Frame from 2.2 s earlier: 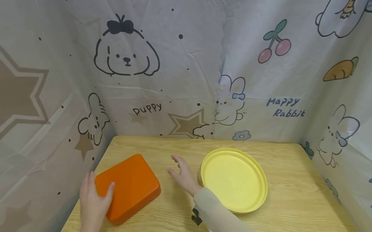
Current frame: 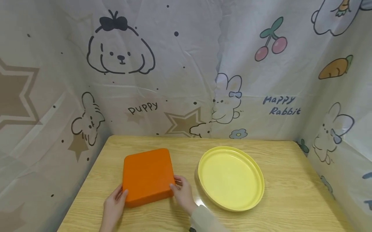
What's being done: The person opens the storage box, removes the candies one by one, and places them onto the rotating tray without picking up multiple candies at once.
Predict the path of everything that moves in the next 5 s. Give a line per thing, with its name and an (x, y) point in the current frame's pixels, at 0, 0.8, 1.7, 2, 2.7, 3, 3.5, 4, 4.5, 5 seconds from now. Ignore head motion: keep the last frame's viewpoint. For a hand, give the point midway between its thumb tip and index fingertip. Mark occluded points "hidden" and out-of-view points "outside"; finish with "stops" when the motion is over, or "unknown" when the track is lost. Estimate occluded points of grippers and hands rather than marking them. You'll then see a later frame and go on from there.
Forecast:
orange square box lid: (148, 175) (162, 173) (166, 174) stops
orange square storage box: (149, 181) (162, 179) (166, 181) stops
left hand: (123, 183) (136, 178) (141, 179) (141, 179) (142, 165) (143, 163) (144, 165) stops
right hand: (169, 178) (179, 183) (183, 185) (184, 185) (185, 161) (184, 161) (183, 162) stops

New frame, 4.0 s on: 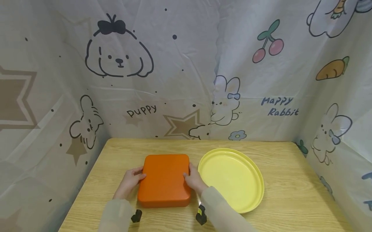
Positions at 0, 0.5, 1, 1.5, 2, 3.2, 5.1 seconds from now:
orange square box lid: (166, 177) (166, 177) (165, 179) (164, 177) (164, 176) (162, 178) (108, 195)
right hand: (183, 164) (183, 165) (183, 166) (183, 166) (184, 166) (181, 166) (123, 188)

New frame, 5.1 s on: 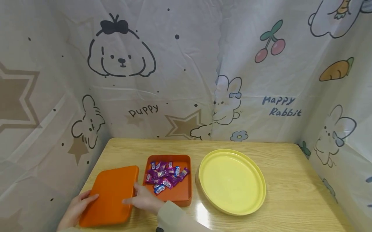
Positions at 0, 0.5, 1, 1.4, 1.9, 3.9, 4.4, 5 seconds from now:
orange square box lid: (111, 195) (112, 198) (114, 201) (115, 201) (115, 201) (111, 201) stops
right hand: (126, 188) (125, 197) (127, 203) (127, 204) (124, 181) unknown

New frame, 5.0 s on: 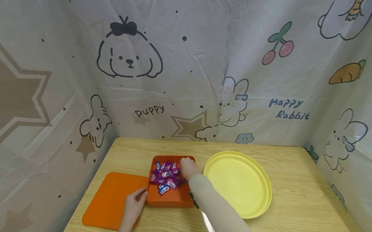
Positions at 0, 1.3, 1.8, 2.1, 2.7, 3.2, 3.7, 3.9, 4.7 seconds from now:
blue wrapped candy: hidden (234, 156) (242, 163) (241, 166) (238, 169) (239, 170) stops
right hand: (178, 165) (228, 153) (238, 165) (236, 167) (234, 169) (227, 163) (203, 150) (190, 152) (170, 171)

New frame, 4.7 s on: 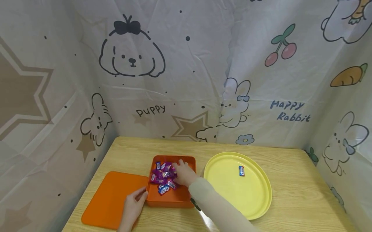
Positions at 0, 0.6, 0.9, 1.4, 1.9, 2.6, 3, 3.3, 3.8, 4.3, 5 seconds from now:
purple wrapped candy: hidden hidden hidden hidden (176, 172) (205, 156) (225, 160) (229, 162) (230, 165) (231, 165) (233, 166)
right hand: (170, 171) (171, 178) (171, 178) (170, 179) (174, 174) (200, 156) (219, 159) (224, 161) (225, 163) (225, 163) (207, 152)

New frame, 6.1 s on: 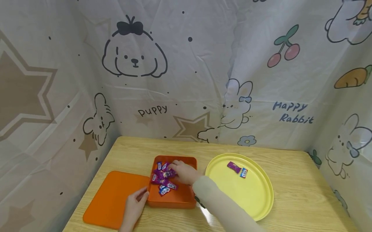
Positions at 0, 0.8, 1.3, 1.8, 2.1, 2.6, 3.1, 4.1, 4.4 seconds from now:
pink and white wrapped candy: (172, 186) hidden hidden (170, 183) (173, 176) (190, 168) (213, 165) (224, 170) (224, 170)
right hand: (167, 171) (168, 184) (167, 184) (168, 184) (169, 175) (184, 166) (206, 162) (217, 168) (217, 168)

